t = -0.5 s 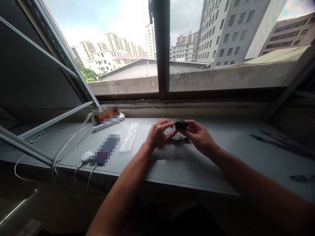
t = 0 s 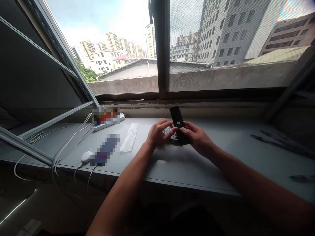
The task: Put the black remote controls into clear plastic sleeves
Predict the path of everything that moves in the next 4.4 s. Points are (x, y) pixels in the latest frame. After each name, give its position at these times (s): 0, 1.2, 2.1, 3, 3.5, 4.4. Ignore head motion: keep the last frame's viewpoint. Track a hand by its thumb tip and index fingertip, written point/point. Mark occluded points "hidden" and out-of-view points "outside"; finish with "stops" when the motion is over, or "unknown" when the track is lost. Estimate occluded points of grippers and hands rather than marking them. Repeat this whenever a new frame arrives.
black remote control: (179, 125) (187, 129) (186, 129) (196, 128) (193, 132) (190, 131)
left hand: (177, 129)/(177, 126) (171, 124)/(172, 131) (177, 132)/(175, 128) (168, 122)/(170, 124) (166, 123)/(168, 125) (170, 128)/(172, 128)
right hand: (181, 129)/(179, 124) (188, 124)/(180, 124) (181, 132)/(181, 128) (193, 124)/(194, 119) (192, 129)/(191, 127) (186, 142)/(181, 134)

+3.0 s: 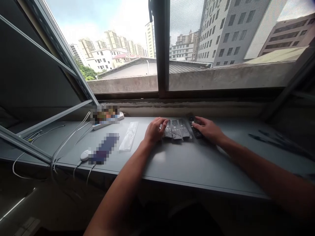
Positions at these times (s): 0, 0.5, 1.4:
right hand: (192, 123)/(193, 118) (191, 128)/(190, 126) (185, 141)/(180, 133)

